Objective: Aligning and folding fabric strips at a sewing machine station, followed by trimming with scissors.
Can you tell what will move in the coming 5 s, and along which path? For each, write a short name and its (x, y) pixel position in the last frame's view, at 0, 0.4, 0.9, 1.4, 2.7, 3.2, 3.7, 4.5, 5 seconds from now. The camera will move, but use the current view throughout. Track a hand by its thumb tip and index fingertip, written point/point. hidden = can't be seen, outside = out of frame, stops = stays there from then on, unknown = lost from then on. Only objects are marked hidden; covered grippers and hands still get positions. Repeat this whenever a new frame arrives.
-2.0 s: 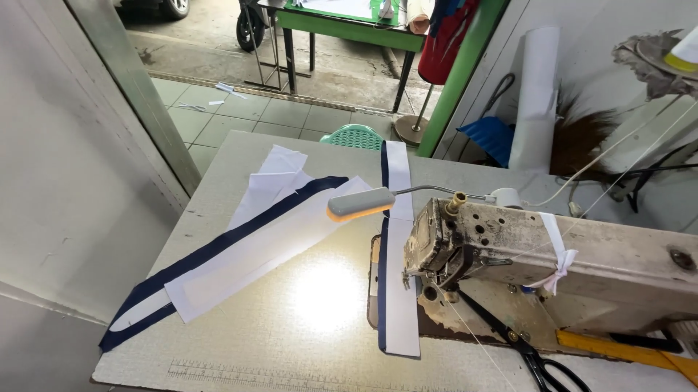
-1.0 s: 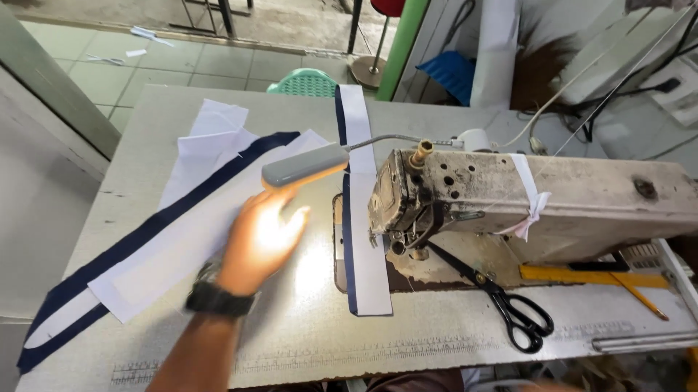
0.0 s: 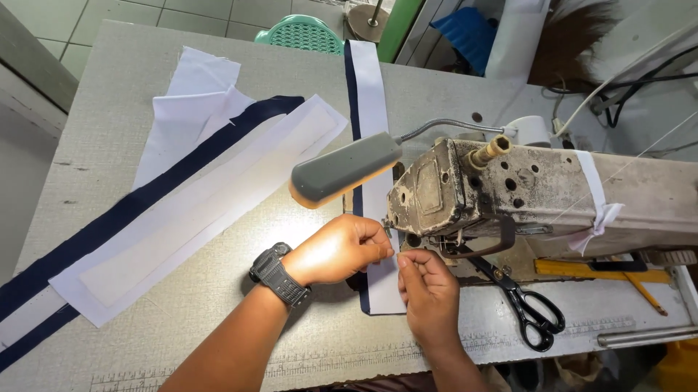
left hand: (389, 250)/(382, 262) (389, 255)/(380, 266) (378, 226)/(381, 236) (380, 223)/(383, 224) (382, 227)/(387, 223) stops
right hand: (401, 263)/(396, 260) (395, 290)/(404, 256) (398, 253)/(393, 251) (398, 240)/(392, 249) stops

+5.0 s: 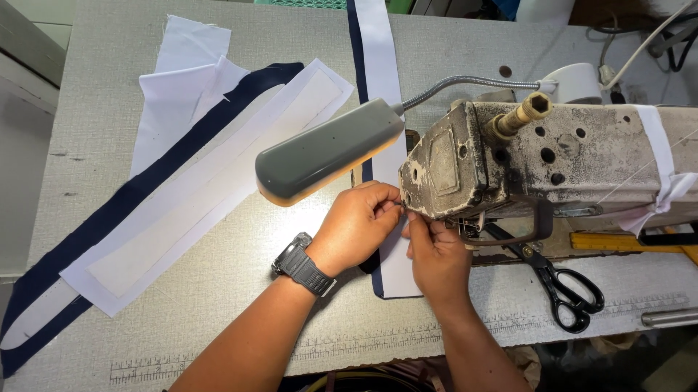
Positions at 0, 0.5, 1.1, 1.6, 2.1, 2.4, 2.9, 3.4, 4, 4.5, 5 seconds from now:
left hand: (394, 208)/(401, 203) (394, 207)/(396, 212) (394, 207)/(401, 206) (392, 204)/(393, 208) (398, 211)/(405, 208) (397, 206)/(398, 211) (369, 174)/(380, 179) (391, 207)/(397, 202) (403, 208)/(392, 212) (378, 322)/(397, 322) (503, 372)/(505, 359)
right hand: (413, 217)/(404, 238) (415, 217)/(406, 238) (415, 210)/(404, 234) (412, 213)/(405, 232) (412, 210)/(404, 228) (412, 209)/(403, 228) (413, 218)/(405, 219) (417, 220)/(405, 221) (418, 218)/(410, 222) (458, 303)/(451, 283) unknown

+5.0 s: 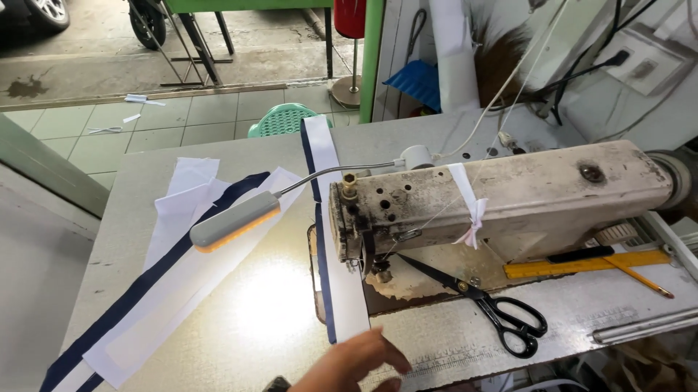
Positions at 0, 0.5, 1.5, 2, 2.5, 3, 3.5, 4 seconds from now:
black tailor scissors: (474, 293) (474, 294) (464, 320) (459, 333) (437, 305) (445, 302) stops
left hand: (404, 382)/(409, 373) outside (331, 334)/(332, 342) (329, 269)/(326, 271) (325, 268)/(335, 269) (325, 271)/(330, 272) stops

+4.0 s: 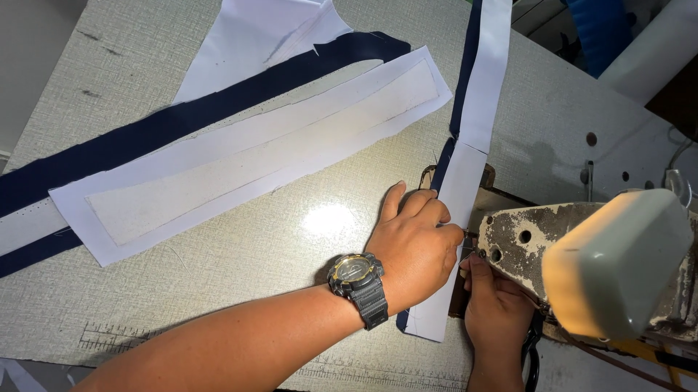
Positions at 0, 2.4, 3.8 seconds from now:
left hand: (445, 248)/(450, 249) (461, 190)/(472, 169) (427, 346)/(439, 307)
right hand: (478, 258)/(462, 270) (457, 341)/(457, 316) (460, 330)/(460, 312)

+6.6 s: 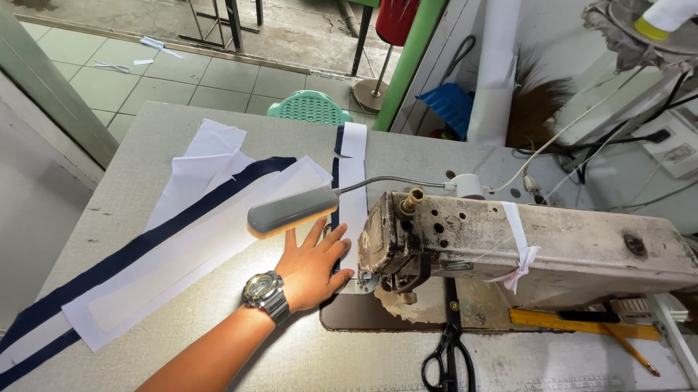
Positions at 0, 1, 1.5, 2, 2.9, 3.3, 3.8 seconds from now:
white fabric strip with navy edge: (351, 201) (279, 171) (272, 246) (271, 355) (237, 384) (239, 384) (240, 391)
black tailor scissors: (453, 324) (453, 324) (453, 324) (453, 324) (484, 370) hidden hidden
left hand: (351, 270)/(347, 246) (282, 222)/(292, 221) (268, 239)/(244, 243) (311, 373)/(303, 383) (220, 389)/outside (221, 387)/outside outside/(226, 361)

